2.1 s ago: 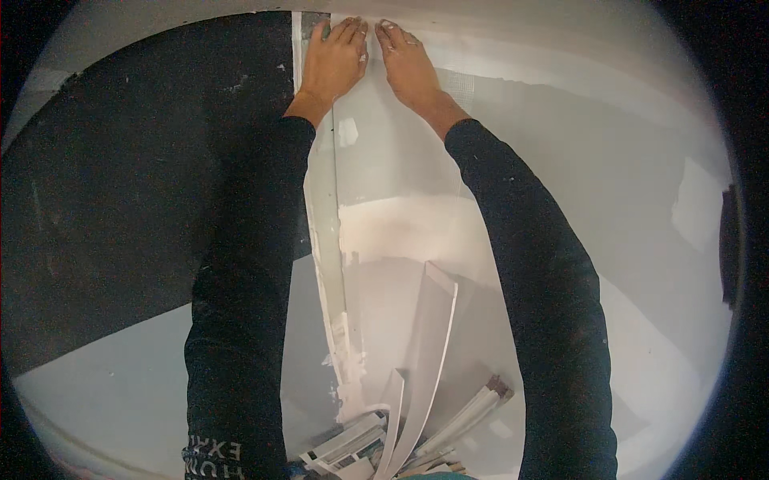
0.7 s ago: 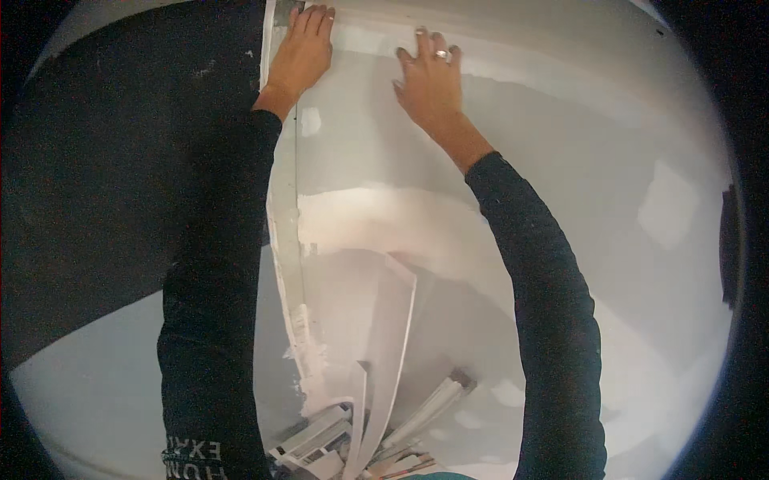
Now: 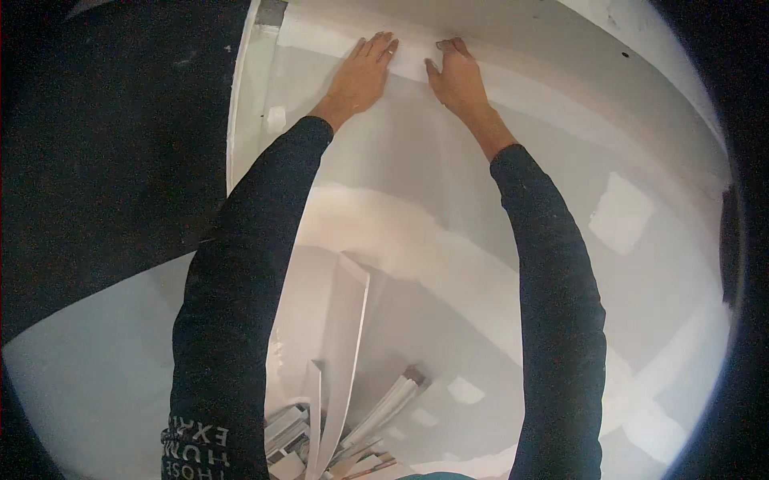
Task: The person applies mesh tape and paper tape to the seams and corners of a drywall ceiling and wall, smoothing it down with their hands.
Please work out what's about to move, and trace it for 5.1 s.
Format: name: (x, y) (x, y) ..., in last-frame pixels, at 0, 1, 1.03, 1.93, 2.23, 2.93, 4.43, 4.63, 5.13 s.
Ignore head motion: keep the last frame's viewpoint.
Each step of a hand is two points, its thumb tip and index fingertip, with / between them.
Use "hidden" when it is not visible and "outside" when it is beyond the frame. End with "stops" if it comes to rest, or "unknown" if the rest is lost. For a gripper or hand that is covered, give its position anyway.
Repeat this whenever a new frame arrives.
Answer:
small piece of sandpaper: (441, 46) (412, 45) (415, 45) (436, 50) (439, 37) (447, 46) (469, 44) (470, 71) (514, 70)
left hand: (385, 65)/(399, 39) (391, 68)/(391, 40) (392, 67)/(392, 39) (400, 63)/(407, 36) (400, 61)/(406, 34) (419, 66)/(424, 40) (430, 67)/(437, 40) (435, 66)/(440, 39) (452, 77)/(456, 48)
right hand: (438, 62)/(441, 43) (431, 77)/(407, 48) (433, 74)/(410, 44) (448, 65)/(431, 44) (453, 61)/(441, 39) (458, 69)/(442, 41) (474, 69)/(461, 46) (480, 87)/(469, 62) (526, 88)/(513, 67)

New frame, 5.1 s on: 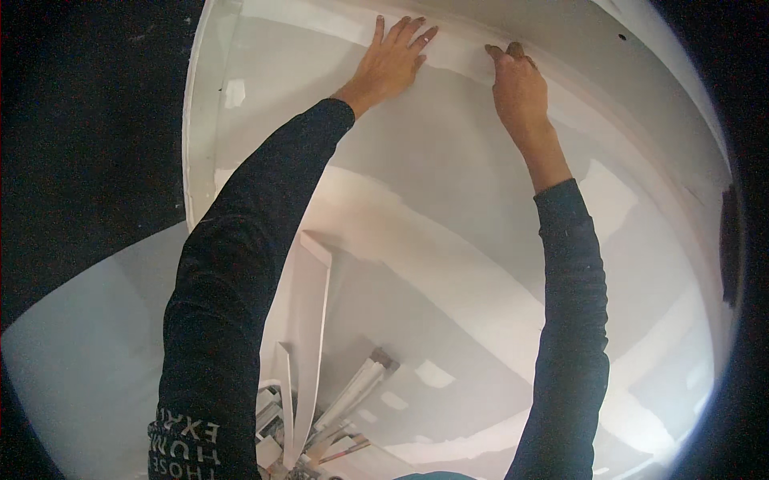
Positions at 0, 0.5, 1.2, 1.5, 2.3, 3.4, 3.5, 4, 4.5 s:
small piece of sandpaper: (493, 49) (498, 54) (528, 49) (535, 59) (513, 92) (601, 104) (603, 105) (610, 111) (610, 117)
left hand: (425, 53)/(432, 23) (435, 47)/(435, 20) (447, 48)/(452, 24) (456, 58)/(470, 37) (465, 63)/(476, 40) (529, 102)/(547, 78) (537, 109)/(555, 83) (559, 122)/(576, 93) (554, 119)/(573, 93)
right hand: (504, 68)/(492, 46) (509, 76)/(499, 50) (536, 82)/(513, 50) (541, 79)/(529, 55) (532, 121)/(518, 92) (597, 125)/(593, 104) (598, 125)/(594, 106) (602, 125)/(600, 106) (604, 129)/(601, 106)

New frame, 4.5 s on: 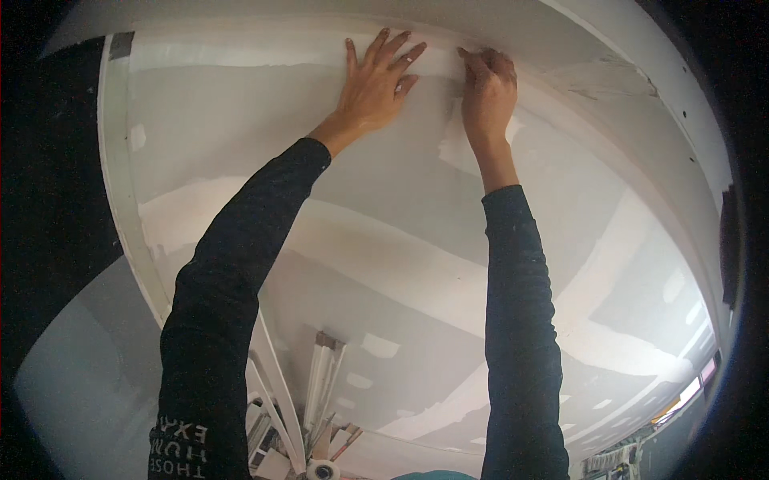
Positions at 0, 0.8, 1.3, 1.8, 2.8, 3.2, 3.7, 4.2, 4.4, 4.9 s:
small piece of sandpaper: (476, 53) (349, 46) (308, 33) (290, 22) (250, 20) (237, 17) (248, 30) (245, 29) (244, 24) (252, 19)
left hand: (416, 74)/(428, 43) (315, 65)/(317, 34) (258, 51)/(261, 33) (253, 37)/(247, 41) (240, 36)/(246, 39) (228, 43)/(219, 30) (223, 52)/(220, 28) (213, 59)/(210, 28) stops
right hand: (473, 66)/(463, 46) (358, 67)/(349, 46) (309, 56)/(309, 40) (289, 39)/(282, 25) (257, 35)/(242, 24) (250, 38)/(237, 21) (251, 50)/(241, 30) (248, 47)/(242, 25) (247, 45)/(241, 23) (251, 45)/(249, 20)

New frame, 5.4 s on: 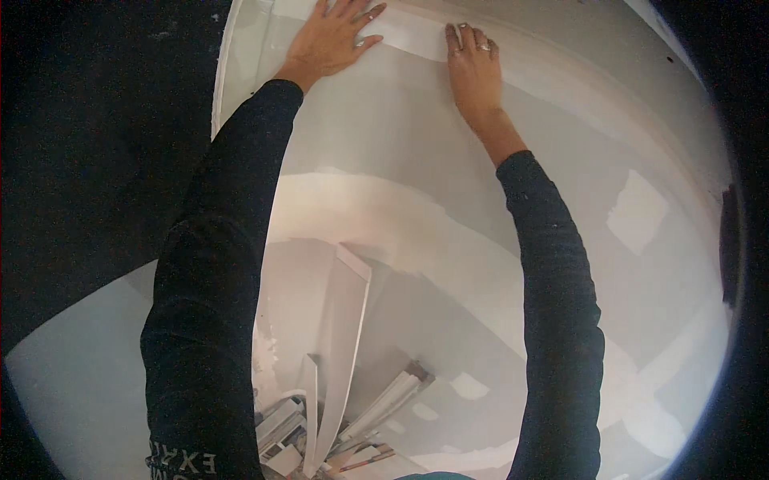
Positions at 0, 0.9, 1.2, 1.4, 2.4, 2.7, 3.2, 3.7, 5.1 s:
small piece of sandpaper: (458, 26) (470, 28) (462, 28) (459, 20) (414, 11) (399, 13) outside (394, 3) hidden
right hand: (460, 54)/(453, 23) (486, 50)/(472, 27) (473, 51)/(461, 25) (469, 44)/(455, 17) (431, 37)/(408, 7) (428, 38)/(401, 7) (415, 24)/outside (415, 32)/(395, 0) outside

